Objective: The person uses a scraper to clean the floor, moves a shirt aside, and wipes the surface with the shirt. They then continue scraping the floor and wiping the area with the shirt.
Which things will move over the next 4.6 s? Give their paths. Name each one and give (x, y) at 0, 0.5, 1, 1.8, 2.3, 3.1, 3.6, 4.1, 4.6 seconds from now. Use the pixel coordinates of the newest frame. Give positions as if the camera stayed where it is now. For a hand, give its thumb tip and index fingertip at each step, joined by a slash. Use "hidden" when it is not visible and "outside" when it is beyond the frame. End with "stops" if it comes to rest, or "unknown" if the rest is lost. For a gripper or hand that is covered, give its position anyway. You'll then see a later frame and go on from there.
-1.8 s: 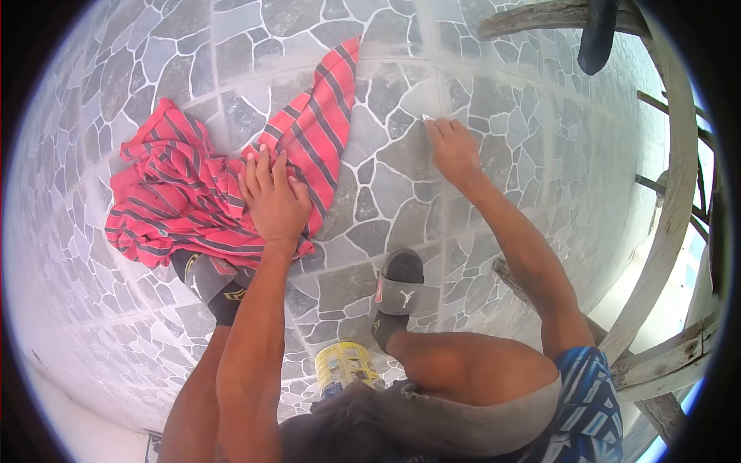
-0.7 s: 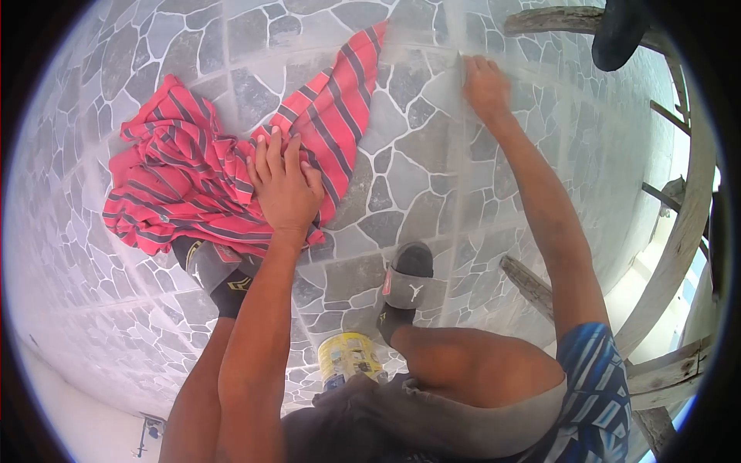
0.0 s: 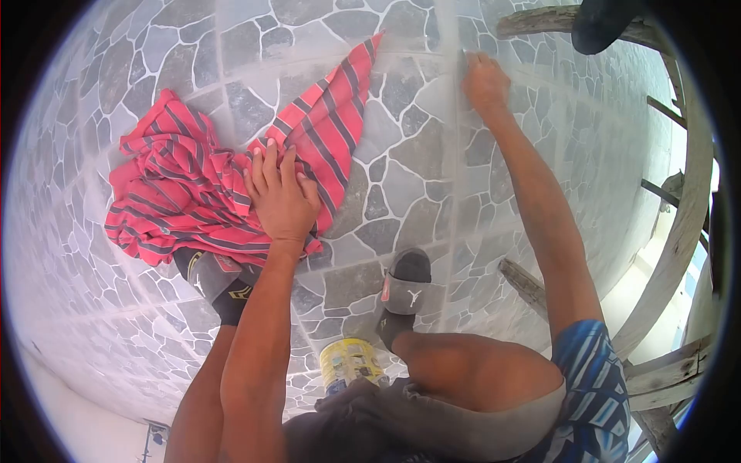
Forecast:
flat metal scraper: (468, 58) (457, 81) (463, 71) (445, 73) (440, 45) (441, 34) (432, 39) (432, 35) (447, 19)
right hand: (469, 74)/(463, 62) (468, 87)/(462, 74) (472, 83)/(470, 70) (451, 84)/(448, 78) (452, 65)/(439, 49) (450, 50)/(444, 36) (438, 43)/(439, 41) (428, 45)/(433, 43) (456, 40)/(446, 28)

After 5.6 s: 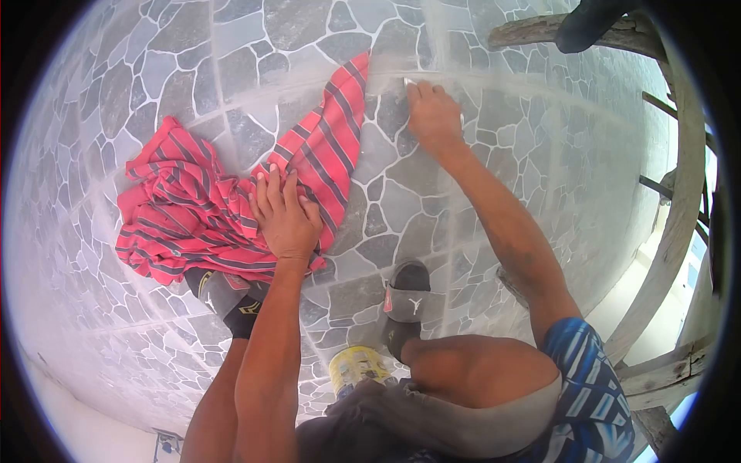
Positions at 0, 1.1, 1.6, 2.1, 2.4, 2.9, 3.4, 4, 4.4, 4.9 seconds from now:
flat metal scraper: (411, 86) (443, 112) (451, 90) (454, 91) (451, 89) (452, 99) (451, 99) (449, 96) (453, 85) (458, 93)
right hand: (418, 104)/(416, 96) (456, 120)/(447, 104) (467, 108)/(454, 92) (472, 110)/(458, 92) (470, 108)/(455, 90) (466, 112)/(455, 95) (465, 112)/(453, 95) (464, 108)/(452, 91) (467, 101)/(455, 84) (475, 98)/(458, 83)

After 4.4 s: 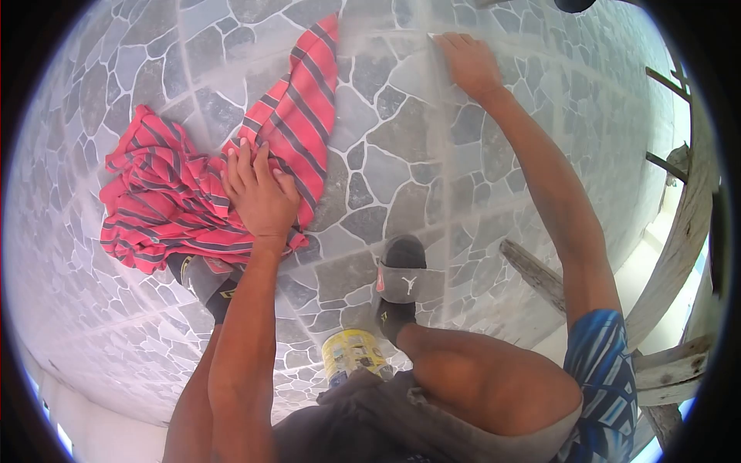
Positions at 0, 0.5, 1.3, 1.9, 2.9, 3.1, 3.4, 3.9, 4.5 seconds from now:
flat metal scraper: (437, 43) (444, 51) (459, 45) (484, 39) (478, 118) (488, 114) (483, 115) (483, 118) (477, 134)
right hand: (455, 59)/(439, 41) (463, 56)/(443, 41) (463, 37)/(452, 27) (462, 29)/(458, 24) (467, 98)/(469, 90) (469, 93)/(470, 83) (467, 96)/(467, 81) (470, 99)/(471, 85) (470, 111)/(473, 96)

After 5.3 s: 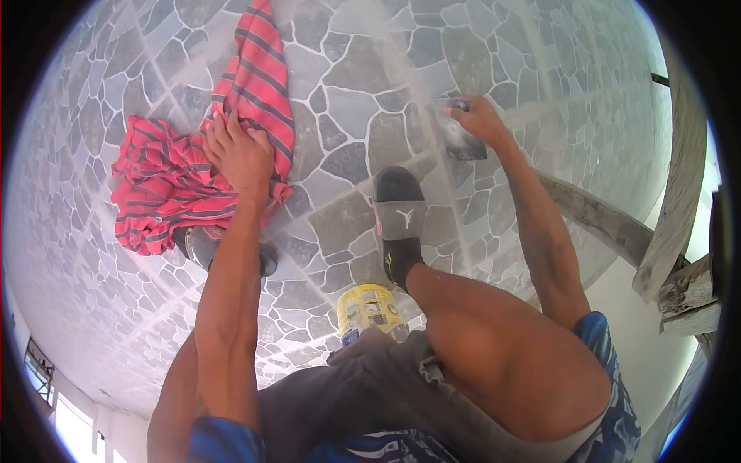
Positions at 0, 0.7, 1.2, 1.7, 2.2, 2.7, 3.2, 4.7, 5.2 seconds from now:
flat metal scraper: (462, 130) (443, 117) (384, 96) (401, 97) (405, 151) (363, 194) (112, 341) (291, 114) (294, 115)
red striped shirt: (200, 168) (200, 168) (200, 168) (200, 168) (245, 175) (238, 248) (222, 198) (429, 53) (401, 33)
right hand: (445, 106)/(447, 100) (405, 121)/(408, 109) (388, 119)/(389, 111) (372, 128)/(377, 113) (402, 180)/(399, 166) (406, 166)/(401, 146) (360, 154)/(364, 133) (386, 55)/(388, 35) outside

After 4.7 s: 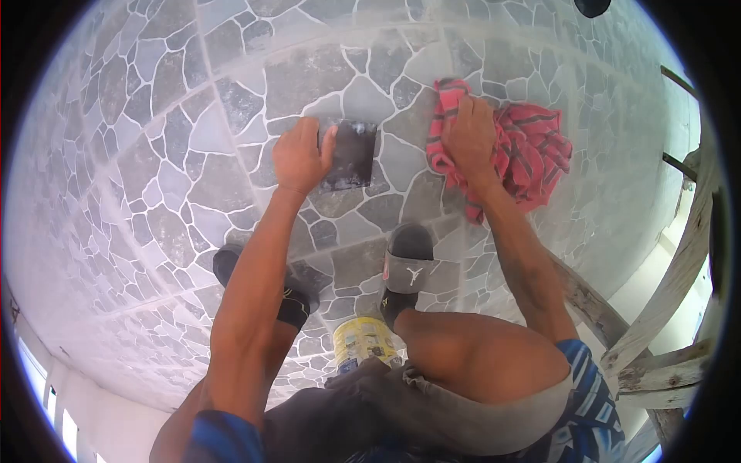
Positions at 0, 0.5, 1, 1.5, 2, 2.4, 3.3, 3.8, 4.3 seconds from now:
red striped shirt: (504, 148) (480, 111) (471, 127) (473, 171) (487, 192) (483, 135) (476, 202) (484, 215) (471, 132)
right hand: (450, 117)/(461, 101) (442, 18)/(455, 9) (454, 47)/(461, 41) (468, 130)/(477, 118) (472, 170)/(476, 155) (456, 109)/(465, 97) (458, 167)/(465, 157) (454, 206)/(459, 192) (445, 91)/(456, 74)

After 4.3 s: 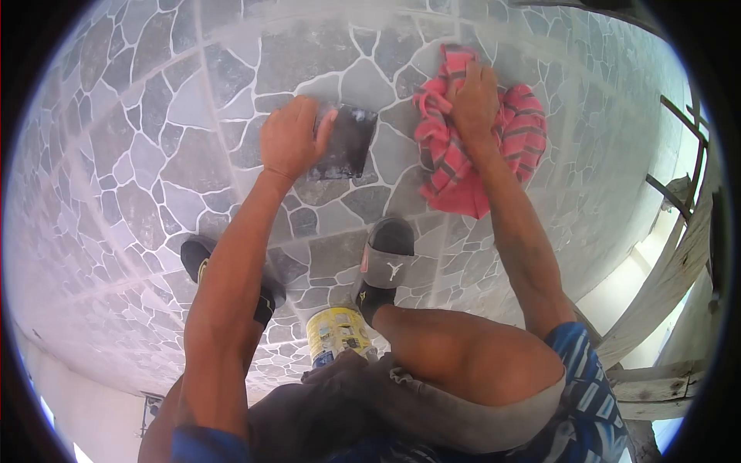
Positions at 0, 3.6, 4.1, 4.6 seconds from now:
flat metal scraper: (345, 144) (34, 168) (202, 39) (188, 19)
red striped shirt: (478, 137) hidden hidden (488, 193)

